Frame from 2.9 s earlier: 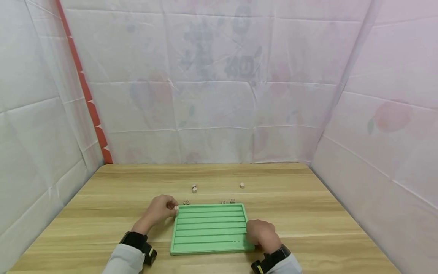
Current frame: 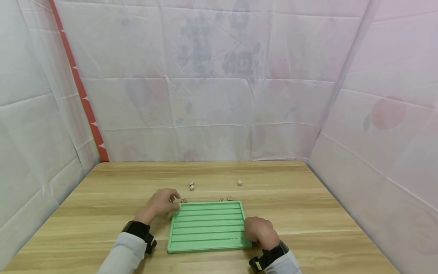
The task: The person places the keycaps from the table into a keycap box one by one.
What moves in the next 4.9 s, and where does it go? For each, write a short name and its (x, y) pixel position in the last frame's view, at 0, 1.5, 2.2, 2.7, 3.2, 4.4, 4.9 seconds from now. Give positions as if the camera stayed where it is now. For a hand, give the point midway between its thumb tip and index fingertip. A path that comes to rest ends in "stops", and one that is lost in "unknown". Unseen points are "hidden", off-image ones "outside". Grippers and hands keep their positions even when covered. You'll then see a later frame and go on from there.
left hand: (184, 205) (172, 206) (168, 210) (171, 205) (173, 205) (179, 204) (177, 206)

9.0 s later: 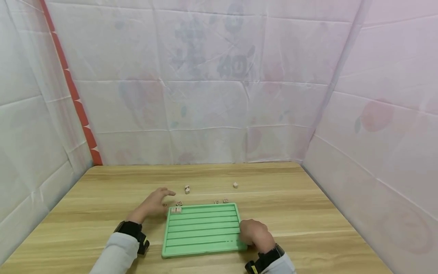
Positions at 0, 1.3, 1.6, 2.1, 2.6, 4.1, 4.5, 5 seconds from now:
small pale pink keycap: hidden (164, 204) (163, 198) (163, 194) (166, 197) (168, 200) (170, 202) (172, 202)
left hand: (175, 204) (168, 210) (172, 201) (173, 197) (171, 199) (176, 203) stops

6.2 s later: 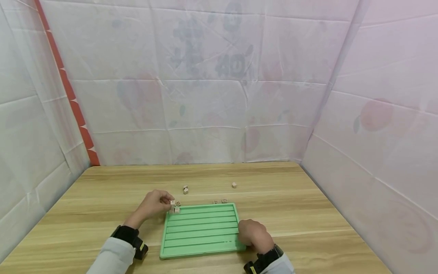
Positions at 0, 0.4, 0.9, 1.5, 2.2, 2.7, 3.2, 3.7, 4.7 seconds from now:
small pale pink keycap: (172, 203) (177, 204) (184, 207) stops
left hand: (177, 207) (183, 208) (189, 210) (188, 213) (188, 215) (187, 215) (188, 213) (188, 214) (190, 200)

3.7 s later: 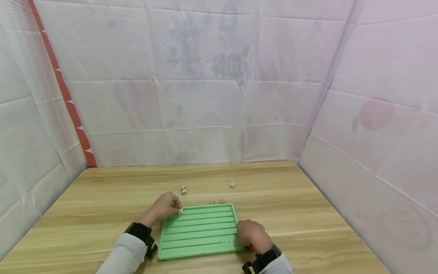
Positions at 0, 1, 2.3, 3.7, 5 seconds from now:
left hand: (186, 214) (188, 201) (178, 205) (183, 196) (184, 201)

